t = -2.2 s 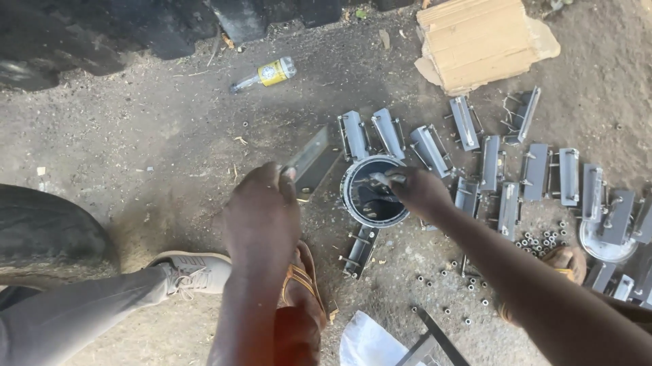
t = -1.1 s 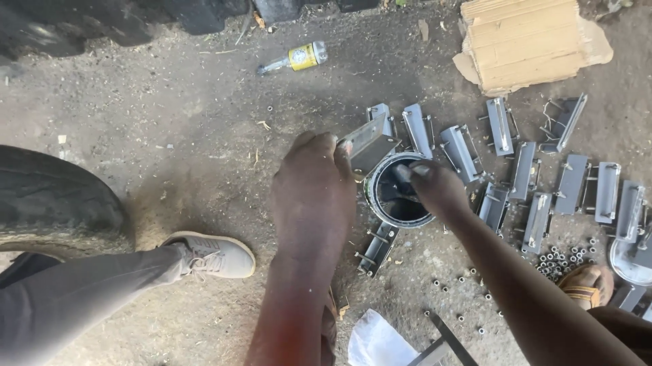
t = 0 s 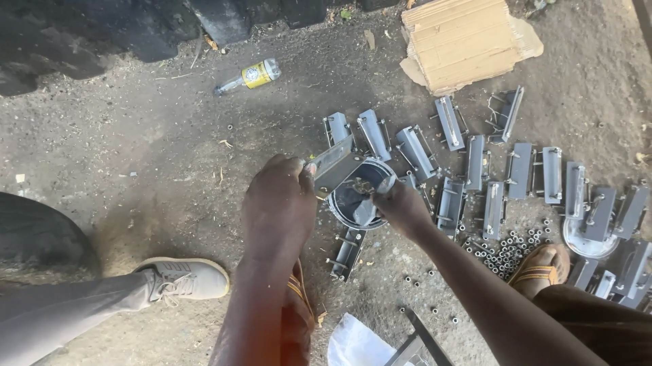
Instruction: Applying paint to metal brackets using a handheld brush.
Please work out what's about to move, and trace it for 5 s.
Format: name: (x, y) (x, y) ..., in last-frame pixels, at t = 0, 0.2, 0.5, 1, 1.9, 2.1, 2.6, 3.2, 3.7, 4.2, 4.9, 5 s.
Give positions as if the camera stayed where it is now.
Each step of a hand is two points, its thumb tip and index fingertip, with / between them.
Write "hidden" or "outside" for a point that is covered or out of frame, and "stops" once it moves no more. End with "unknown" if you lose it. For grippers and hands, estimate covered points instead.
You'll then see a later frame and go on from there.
metal angle bracket: (334, 165) (343, 161) (362, 156) (426, 147) (407, 174) (409, 166) (408, 158) (408, 153) (400, 144) (402, 143) (403, 152) (398, 152)
grey paintbrush: (375, 197) (395, 179) (490, 149) (466, 153) (463, 153) (453, 157) (483, 138) (519, 118) (508, 122) (527, 112) (489, 134) (501, 124)
left hand: (300, 173)/(298, 168) (312, 169)/(309, 163) (325, 163)/(328, 167) (392, 159)/(391, 177) (386, 169)/(385, 187) (382, 168)/(383, 186) (371, 153)/(374, 164) (368, 149)/(370, 169) (349, 143)/(364, 147) (350, 146)/(362, 159) (354, 155)/(360, 174) (352, 151)/(361, 167)
right hand: (376, 200)/(381, 201) (403, 173)/(406, 170) (518, 131)/(493, 136) (495, 130)/(474, 141) (499, 123)/(482, 135) (481, 131)/(468, 146) (514, 121)/(503, 128) (550, 98)/(532, 105) (529, 107)/(510, 116) (557, 92)/(539, 104) (498, 120)/(488, 135) (521, 115)/(505, 116)

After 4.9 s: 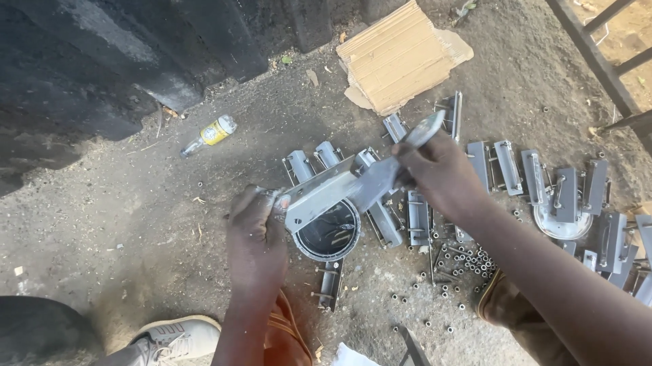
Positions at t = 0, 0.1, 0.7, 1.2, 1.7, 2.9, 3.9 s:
metal angle bracket: (320, 195) (319, 194) (324, 197) (331, 208) (338, 201) (332, 199) (318, 190)
grey paintbrush: (394, 163) (398, 154) (395, 168) (373, 180) (367, 193) (374, 155) (374, 164)
left hand: (276, 207)/(282, 224) (275, 203)/(287, 215) (285, 202)/(298, 220) (302, 215)/(315, 228) (306, 219)/(317, 236) (286, 199)/(307, 198) (275, 202)/(287, 198)
right hand: (397, 149)/(395, 163) (407, 145)/(404, 144) (402, 156)/(400, 158) (378, 158)/(376, 172) (373, 175)/(367, 188) (396, 153)/(388, 164) (379, 179)/(369, 166)

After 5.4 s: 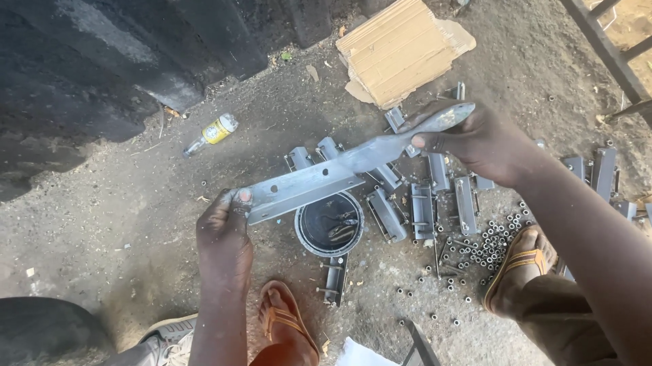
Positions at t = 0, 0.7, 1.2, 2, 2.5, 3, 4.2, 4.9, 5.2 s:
metal angle bracket: (301, 191) (327, 193) (320, 191) (314, 192) (310, 197) (274, 189) (244, 191) (274, 193) (295, 202)
grey paintbrush: (397, 142) (371, 159) (389, 138) (402, 132) (372, 160) (401, 158) (323, 213) (344, 226) (396, 185)
left hand: (243, 192)/(260, 194) (277, 198)/(293, 193) (270, 194)/(286, 189) (261, 195)/(276, 208) (271, 194)/(290, 193) (228, 205)/(244, 201) (203, 212)/(211, 199) (240, 215)/(253, 202) (256, 222)/(263, 208)
right hand: (416, 144)/(411, 136) (390, 147)/(379, 137) (412, 140)/(403, 131) (411, 127)/(405, 131) (387, 142)/(390, 154) (407, 164)/(405, 155) (324, 221)/(323, 210) (347, 230)/(353, 228) (413, 181)/(406, 177)

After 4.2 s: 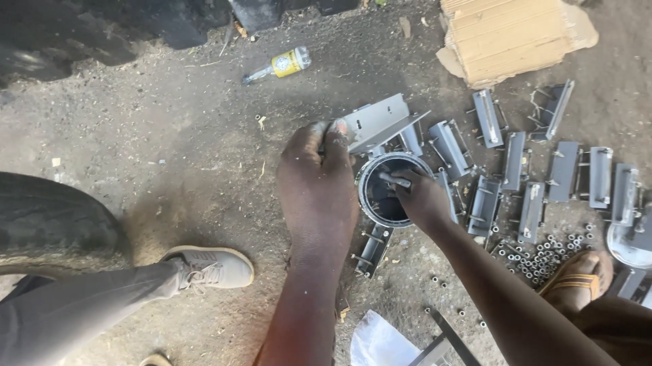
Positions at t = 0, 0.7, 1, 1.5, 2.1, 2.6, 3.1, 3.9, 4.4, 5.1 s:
metal angle bracket: (379, 124) (403, 137) (410, 156) (459, 153) (466, 141) (467, 132) (457, 125) (456, 130) (475, 146) (501, 167)
grey paintbrush: (395, 181) (411, 200) (503, 169) (537, 119) (592, 104) (629, 93) (616, 103) outside (570, 114) (592, 121)
left hand: (331, 135)/(329, 124) (363, 151)/(366, 143) (365, 166)/(366, 153) (412, 142)/(412, 139) (420, 130)/(431, 125) (413, 122)/(426, 117) (399, 121)/(411, 115) (394, 122)/(406, 112) (429, 133)/(433, 130) (453, 141)/(467, 143)
right hand: (396, 189)/(394, 178) (417, 205)/(417, 205) (531, 168)/(515, 163) (571, 125)/(560, 115) (617, 119)/(611, 97) (641, 111)/(630, 95) (599, 126)/(613, 103) outside (638, 106)/(610, 108) (619, 106)/(591, 112)

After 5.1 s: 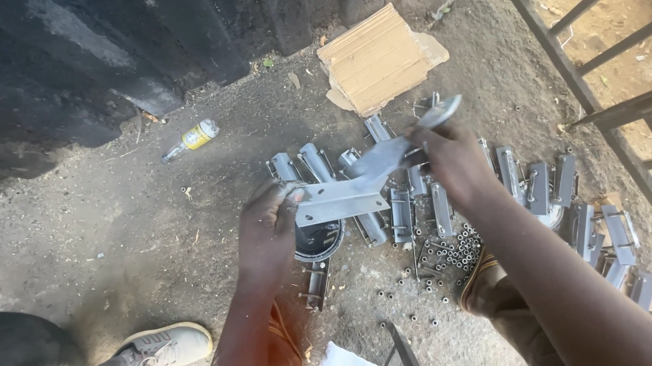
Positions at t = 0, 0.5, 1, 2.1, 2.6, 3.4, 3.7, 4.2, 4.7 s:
metal angle bracket: (339, 201) (331, 199) (317, 194) (348, 226) (360, 236) (342, 203) (336, 209) (313, 183) (244, 204)
grey paintbrush: (401, 145) (387, 145) (368, 170) (374, 195) (367, 208) (364, 205) (353, 215) (392, 152) (356, 199)
left hand: (294, 192)/(308, 189) (281, 190)/(293, 186) (283, 187)/(298, 183) (322, 226)/(328, 221) (347, 234)/(348, 220) (349, 211)/(354, 238) (340, 200)/(347, 232) (288, 206)/(290, 209) (225, 216)/(225, 213)
right hand: (408, 133)/(403, 137) (389, 139)/(389, 140) (375, 153)/(376, 160) (371, 207)/(365, 195) (359, 222)/(353, 201) (353, 211)/(360, 206) (342, 219)/(344, 218) (378, 161)/(379, 175) (356, 201)/(360, 193)

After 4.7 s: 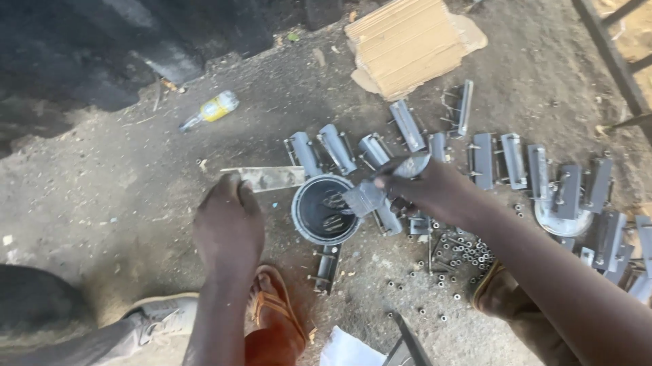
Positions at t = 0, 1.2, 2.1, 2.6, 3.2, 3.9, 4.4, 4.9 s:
metal angle bracket: (265, 179) (226, 191) (250, 192) (290, 185) (318, 178) (311, 175) (306, 173) (303, 174)
grey paintbrush: (385, 183) (322, 204) (352, 207) (389, 196) (388, 161) (367, 161) (369, 161) (390, 153)
left hand: (246, 189)/(244, 187) (204, 203)/(216, 191) (205, 192)/(224, 185) (256, 190)/(269, 188) (285, 187)/(289, 185) (289, 185)/(299, 183) (275, 184)/(285, 180) (259, 186)/(270, 185)
right hand: (387, 185)/(389, 178) (319, 210)/(320, 199) (350, 199)/(362, 194) (389, 190)/(391, 187) (404, 153)/(386, 159) (374, 157)/(369, 154) (374, 159)/(372, 154) (391, 147)/(394, 149)

